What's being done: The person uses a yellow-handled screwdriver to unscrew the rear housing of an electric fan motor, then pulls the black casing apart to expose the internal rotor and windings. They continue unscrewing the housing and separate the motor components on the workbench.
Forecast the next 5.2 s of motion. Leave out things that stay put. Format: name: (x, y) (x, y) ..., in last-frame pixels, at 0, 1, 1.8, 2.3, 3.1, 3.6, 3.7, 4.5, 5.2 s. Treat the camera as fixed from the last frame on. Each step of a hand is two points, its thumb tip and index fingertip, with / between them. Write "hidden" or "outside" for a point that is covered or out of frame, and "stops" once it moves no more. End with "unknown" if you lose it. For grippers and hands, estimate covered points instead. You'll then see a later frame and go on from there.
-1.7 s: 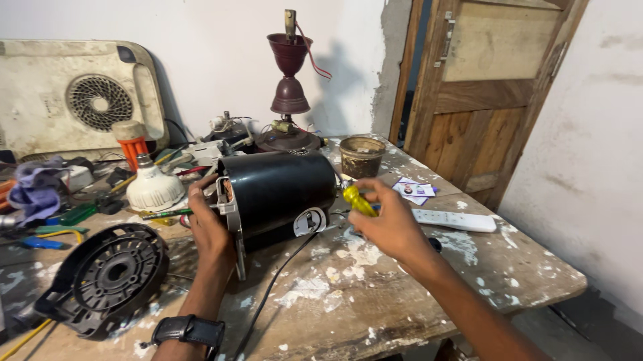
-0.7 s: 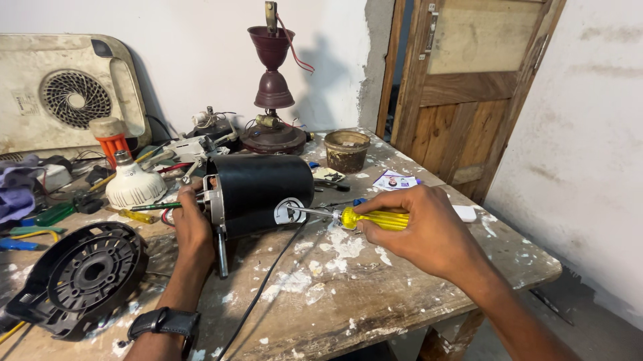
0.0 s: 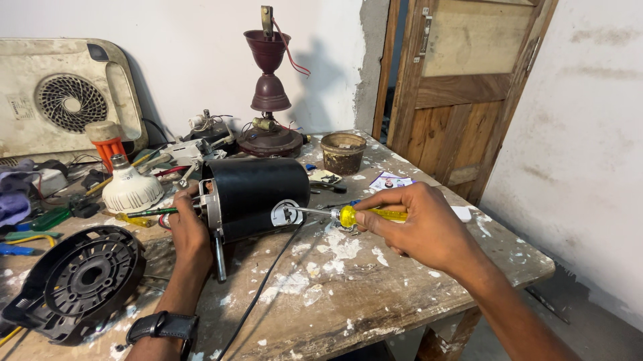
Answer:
yellow-handled screwdriver: (352, 216) (349, 210) (349, 222) (353, 221) (362, 215) (369, 219) (371, 220) (381, 237) (378, 236)
black electric fan motor: (254, 200) (260, 198) (261, 199) (266, 200) (264, 200) (271, 202) stops
left hand: (179, 185)/(203, 180) (184, 187)/(207, 180) (190, 184)/(208, 180) (197, 183)/(212, 179) (196, 191)/(206, 191) (208, 184)/(217, 182) (214, 184)/(220, 178) (213, 183)/(221, 179) (208, 184)/(217, 179)
right hand: (359, 222)/(355, 212) (353, 212)/(358, 214) (352, 221)/(368, 240) (349, 220)/(366, 208) (373, 221)/(373, 215) (371, 223)/(374, 224) (378, 226)/(376, 214) (394, 242)/(385, 242) (390, 240)/(381, 241)

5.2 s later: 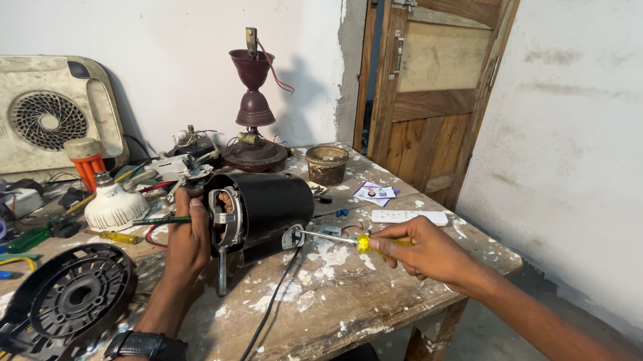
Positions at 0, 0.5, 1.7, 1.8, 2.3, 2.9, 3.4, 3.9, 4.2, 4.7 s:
yellow-handled screwdriver: (364, 243) (363, 244) (355, 242) (355, 241) (355, 239) (349, 235) (348, 231) (346, 223) (343, 220) (339, 225)
black electric fan motor: (260, 213) (259, 213) (255, 214) (256, 213) (258, 213) (250, 212) (249, 212) (247, 211) (245, 210) (239, 210)
left hand: (194, 199)/(204, 193) (194, 199)/(202, 193) (188, 201)/(196, 197) (189, 201)/(196, 196) (221, 200)/(204, 180) (192, 203)/(197, 197) (196, 198)/(196, 189) (196, 197)/(197, 189) (192, 196)/(192, 188) (181, 203)/(182, 197)
right hand: (375, 246)/(366, 248) (370, 248)/(363, 248) (361, 247)/(359, 241) (363, 247)/(361, 242) (360, 230)/(368, 252) (350, 231)/(354, 261) (352, 234)/(366, 254) (348, 233)/(357, 218) (354, 234)/(363, 219) (355, 243)/(344, 219)

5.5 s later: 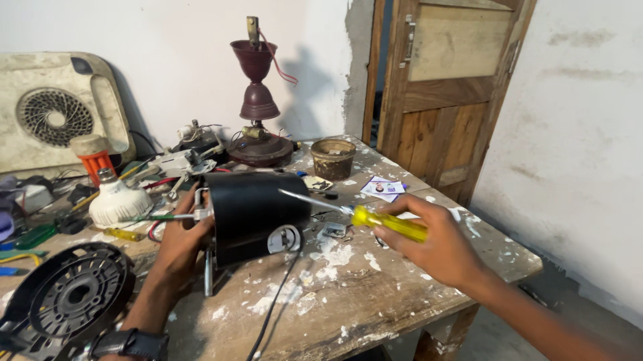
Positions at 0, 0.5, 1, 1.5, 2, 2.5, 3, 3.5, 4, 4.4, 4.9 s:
yellow-handled screwdriver: (362, 216) (369, 255) (353, 246) (336, 238) (334, 234) (342, 230) (339, 221) (337, 227) (336, 234) (342, 228) (334, 222)
left hand: (218, 214)/(203, 178) (217, 207)/(216, 185) (213, 204)/(216, 186) (219, 207)/(222, 195) (220, 202)/(225, 192) (232, 202)/(229, 181) (238, 204)/(228, 177) (238, 207)/(233, 182) (237, 204)/(230, 183) (236, 202)/(232, 184) (232, 202)/(230, 185)
right hand: (377, 234)/(381, 219) (388, 277)/(385, 248) (372, 266)/(369, 240) (343, 254)/(344, 225) (326, 239)/(366, 257) (340, 238)/(358, 245) (346, 230)/(362, 218) (348, 232)/(362, 218) (350, 251)/(335, 232) (344, 220)/(360, 236) (350, 225)/(342, 207)

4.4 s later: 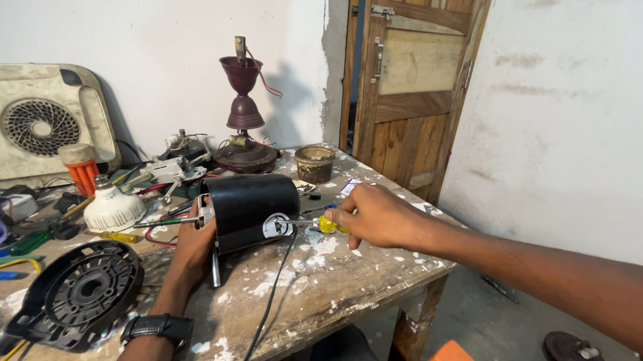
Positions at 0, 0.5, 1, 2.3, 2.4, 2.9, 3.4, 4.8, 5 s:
yellow-handled screwdriver: (327, 224) (319, 218) (315, 215) (321, 246) (320, 246) (335, 197) (293, 136) (273, 147) (275, 150)
black electric fan motor: (249, 213) (246, 211) (250, 213) (252, 213) (251, 213) (242, 214) (239, 221) (244, 217) (244, 217)
left hand: (225, 206)/(220, 189) (221, 206)/(218, 190) (226, 206)/(218, 189) (228, 206)/(221, 189) (228, 205)/(221, 188) (214, 205)/(216, 216) (204, 219)/(214, 228) (217, 206)/(215, 178) (230, 208)/(229, 186)
right hand: (329, 216)/(343, 230) (334, 220)/(326, 205) (319, 226)/(311, 206) (333, 256)/(332, 251) (332, 255)/(325, 244) (349, 186)/(353, 170) (294, 81)/(298, 93) (262, 96)/(270, 102) (264, 99)/(272, 103)

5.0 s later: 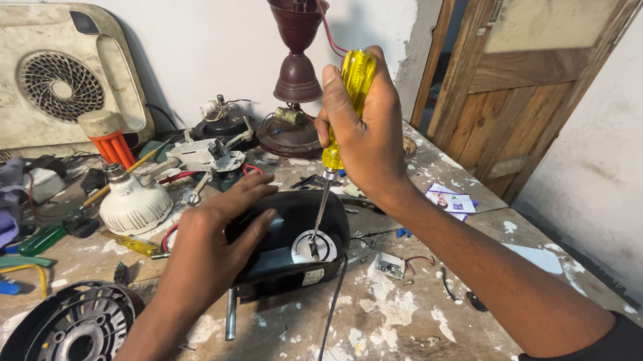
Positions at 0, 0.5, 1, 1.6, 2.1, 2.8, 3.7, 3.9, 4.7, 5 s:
yellow-handled screwdriver: (335, 152) (329, 154) (321, 154) (315, 169) (320, 160) (323, 162) (325, 167) (326, 164) (320, 163) (316, 164)
left hand: (268, 218)/(269, 188) (301, 145)/(302, 100) (334, 93)/(363, 62) (326, 121)/(341, 96) (336, 108)/(329, 78) (349, 112)/(336, 85) (339, 111)/(359, 79) (350, 119)/(345, 74) (303, 94)/(319, 59) (317, 100)/(317, 70)
right hand: (327, 74)/(337, 79) (319, 84)/(332, 88) (293, 111)/(312, 85) (301, 142)/(304, 144) (305, 174)/(305, 164) (315, 179)/(320, 157) (311, 168)/(309, 137) (316, 162)/(331, 145) (303, 157)/(305, 134) (309, 151)/(324, 120)

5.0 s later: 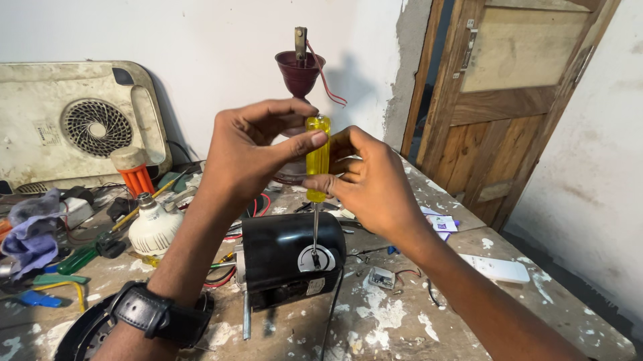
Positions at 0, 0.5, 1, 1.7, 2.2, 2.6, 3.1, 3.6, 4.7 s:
left hand: (317, 138)/(316, 114) (334, 140)/(311, 110) (306, 139)/(308, 113) (324, 140)/(314, 112) (321, 148)/(316, 111) (307, 146)/(310, 110) (316, 150)/(326, 109) (310, 145)/(315, 117) (321, 217)/(325, 217)
right hand: (311, 179)/(323, 153) (307, 182)/(312, 158) (289, 195)/(296, 154) (306, 174)/(304, 153) (311, 166)/(308, 144) (316, 172)/(301, 158) (304, 179)/(296, 164) (313, 167)/(302, 146) (295, 171)/(287, 137)

